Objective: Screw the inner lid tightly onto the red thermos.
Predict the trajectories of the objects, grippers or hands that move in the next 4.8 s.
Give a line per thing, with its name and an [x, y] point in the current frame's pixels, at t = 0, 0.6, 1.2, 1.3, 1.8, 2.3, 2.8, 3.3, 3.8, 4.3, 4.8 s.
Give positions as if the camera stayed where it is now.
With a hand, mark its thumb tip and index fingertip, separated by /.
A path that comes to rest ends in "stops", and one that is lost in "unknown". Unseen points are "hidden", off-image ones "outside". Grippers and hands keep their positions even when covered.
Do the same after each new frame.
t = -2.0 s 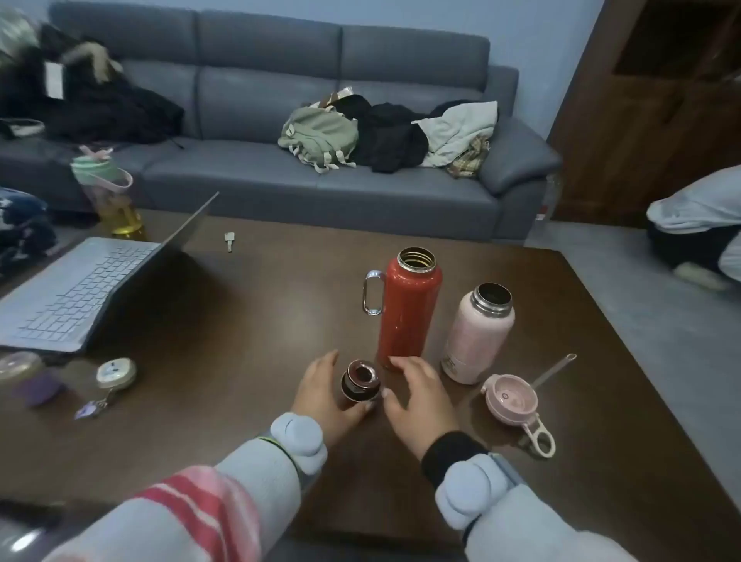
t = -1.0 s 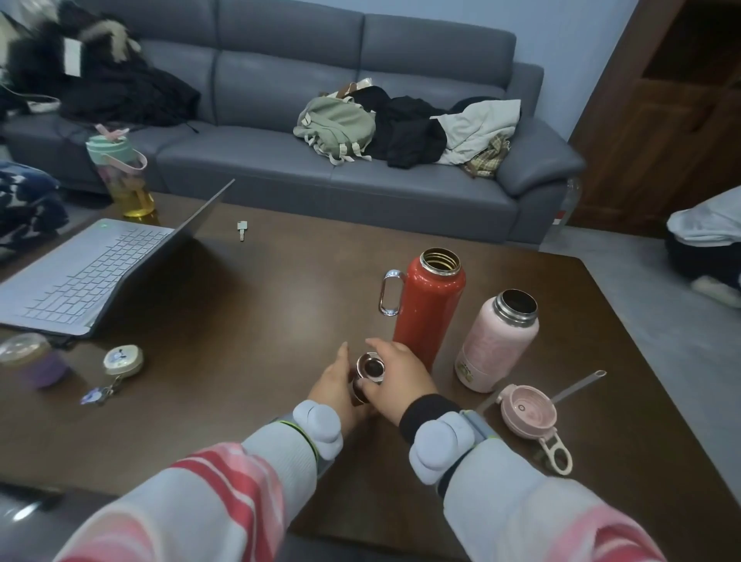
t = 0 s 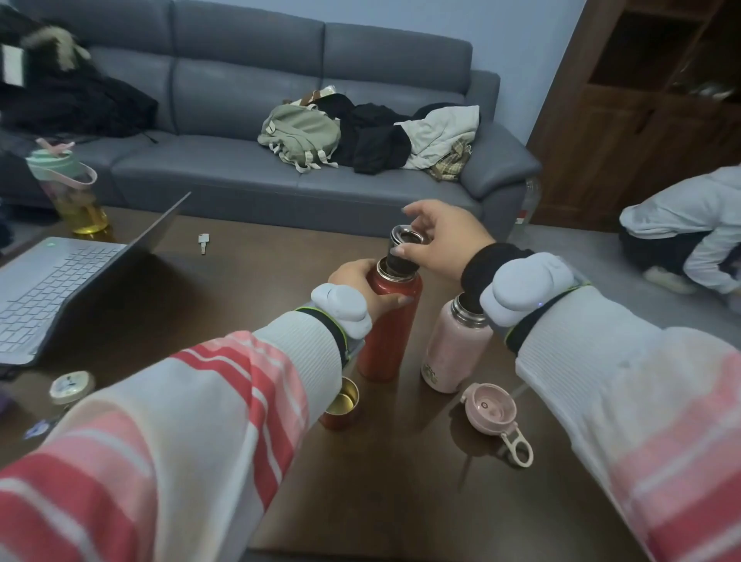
black and silver inner lid: [404, 249] [397, 248] [396, 256] [398, 256] [396, 257] [396, 256] [394, 256] [394, 257] [394, 258] [393, 257] [388, 257]
right hand: [391, 250]/[403, 210] [386, 251]/[387, 215] [387, 268]/[374, 241] [383, 267]/[379, 242] [399, 273]/[372, 240] [391, 268]/[376, 238] [391, 274]/[369, 240] [393, 272]/[369, 235] [397, 279]/[372, 238] [381, 277]/[385, 241] [380, 274]/[384, 245]

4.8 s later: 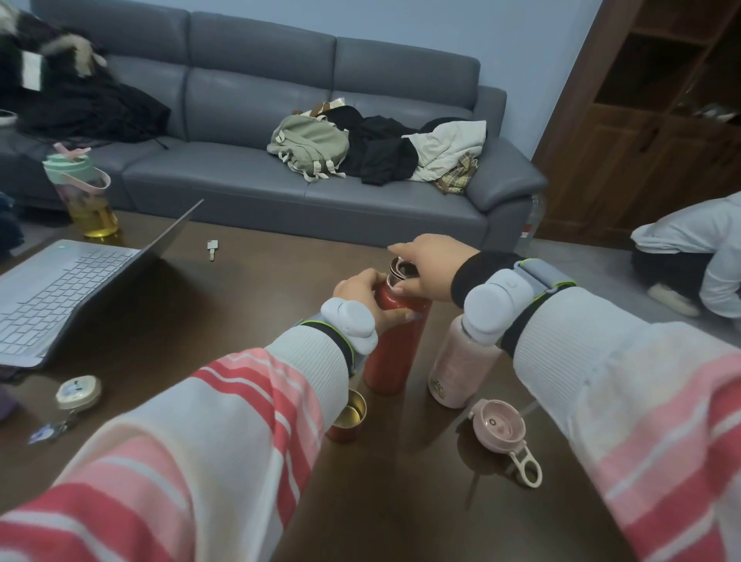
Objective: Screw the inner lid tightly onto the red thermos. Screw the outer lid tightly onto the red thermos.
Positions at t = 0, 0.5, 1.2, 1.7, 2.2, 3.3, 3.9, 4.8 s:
red cup-shaped outer lid: [350, 416] [350, 416] [350, 416] [350, 416] [350, 416] [387, 375] [434, 279] [405, 272]
red thermos with handle: [394, 340] [395, 340] [396, 340] [396, 340] [395, 339] [399, 325] [394, 337] [392, 341]
left hand: [420, 315]/[392, 285] [419, 314]/[392, 287] [420, 314]/[395, 282] [420, 323]/[393, 293] [418, 310]/[401, 285] [405, 406]/[390, 364] [435, 329]/[385, 241] [401, 310]/[381, 274]
right hand: [392, 286]/[396, 257] [385, 280]/[400, 253] [396, 280]/[380, 253] [384, 273]/[398, 258] [382, 261]/[403, 257] [431, 316]/[419, 333] [457, 262]/[422, 273] [400, 285]/[402, 242]

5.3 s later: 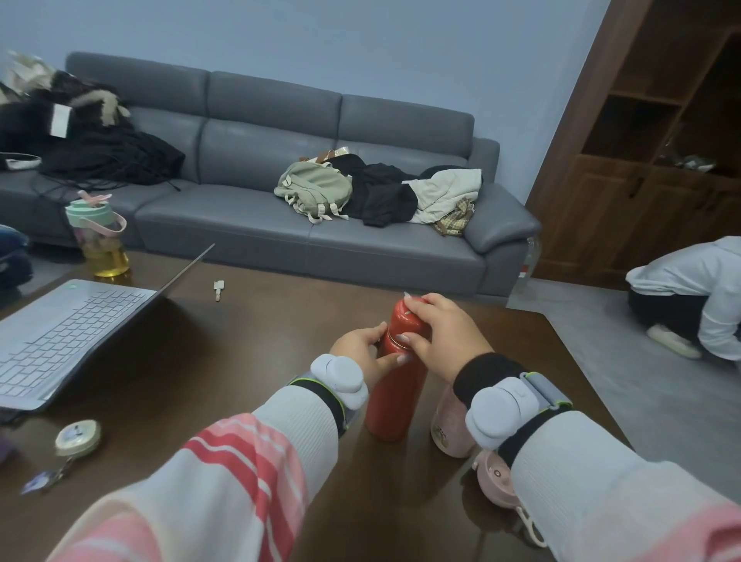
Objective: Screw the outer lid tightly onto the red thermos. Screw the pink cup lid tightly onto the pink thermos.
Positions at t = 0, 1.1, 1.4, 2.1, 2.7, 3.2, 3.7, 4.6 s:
pink lid with straw and loop: [496, 479] [496, 479] [496, 479] [508, 475] [583, 399] [606, 349] [500, 352] [482, 361]
pink thermos: [453, 423] [453, 423] [453, 423] [453, 423] [453, 423] [485, 406] [486, 416] [484, 419]
left hand: [408, 355]/[386, 319] [416, 381]/[380, 346] [478, 494]/[460, 454] [496, 510]/[500, 452] [536, 430]/[540, 406] [516, 394]/[455, 368] [514, 398]/[496, 372] [513, 398]/[484, 366]
right hand: [401, 335]/[404, 296] [553, 306]/[558, 284] [603, 448]/[590, 423] [496, 496]/[512, 465] [581, 407]/[604, 384] [601, 381]/[595, 325] [504, 373]/[490, 343] [469, 367]/[490, 343]

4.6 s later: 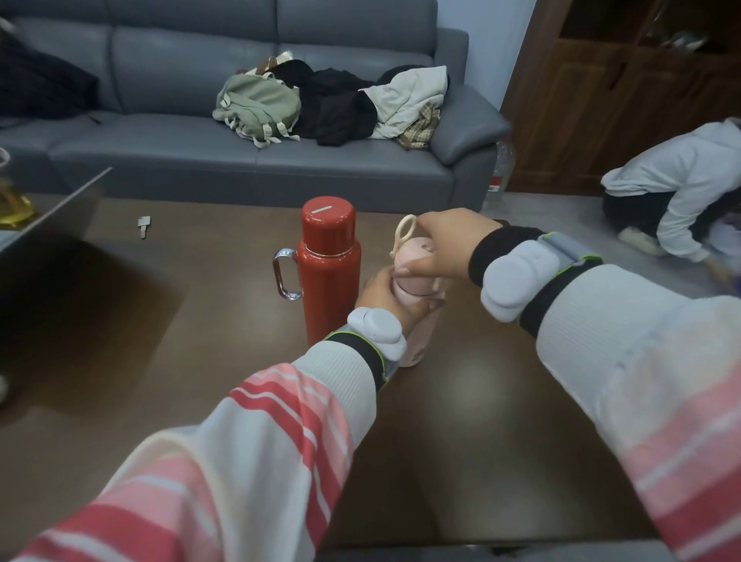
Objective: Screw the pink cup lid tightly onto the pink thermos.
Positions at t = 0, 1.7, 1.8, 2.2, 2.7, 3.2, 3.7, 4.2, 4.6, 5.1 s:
right hand: [393, 269]/[421, 243] [388, 259]/[430, 226] [403, 282]/[399, 224] [381, 266]/[424, 253] [384, 260]/[444, 269] [393, 269]/[422, 263] [402, 286]/[408, 241] [398, 279]/[416, 241] [400, 284]/[419, 235] [409, 286]/[420, 230]

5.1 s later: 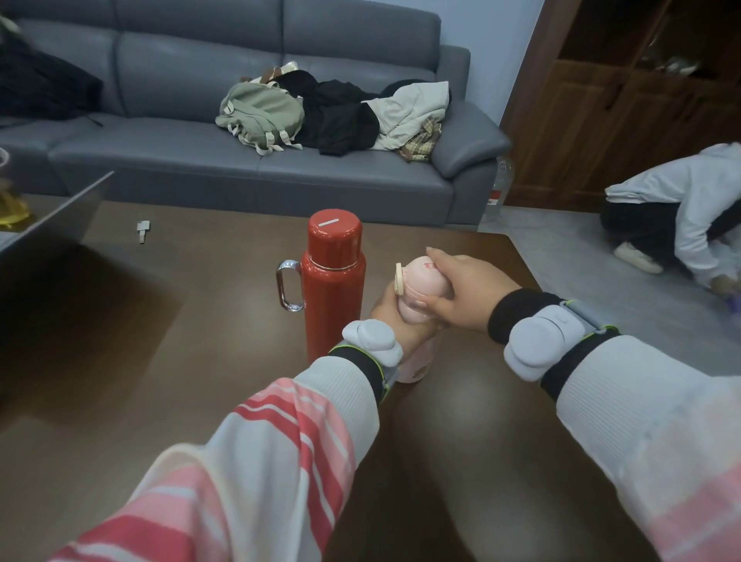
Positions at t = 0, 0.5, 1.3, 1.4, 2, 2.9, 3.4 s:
pink lid with straw and loop: [423, 285] [422, 280] [418, 276] [412, 273] stops
pink thermos: [419, 344] [422, 338] [406, 331] [405, 329] [406, 330] [399, 326] [397, 328]
left hand: [443, 322]/[424, 280] [464, 318]/[421, 262] [364, 260]/[319, 224] [330, 236]/[278, 181] [336, 277]/[308, 212] [334, 277]/[323, 235] [324, 303]/[298, 247]
right hand: [414, 301]/[425, 244] [409, 297]/[428, 252] [390, 296]/[409, 236] [377, 273]/[403, 244] [386, 300]/[403, 255] [381, 289]/[402, 239] [398, 289]/[412, 243]

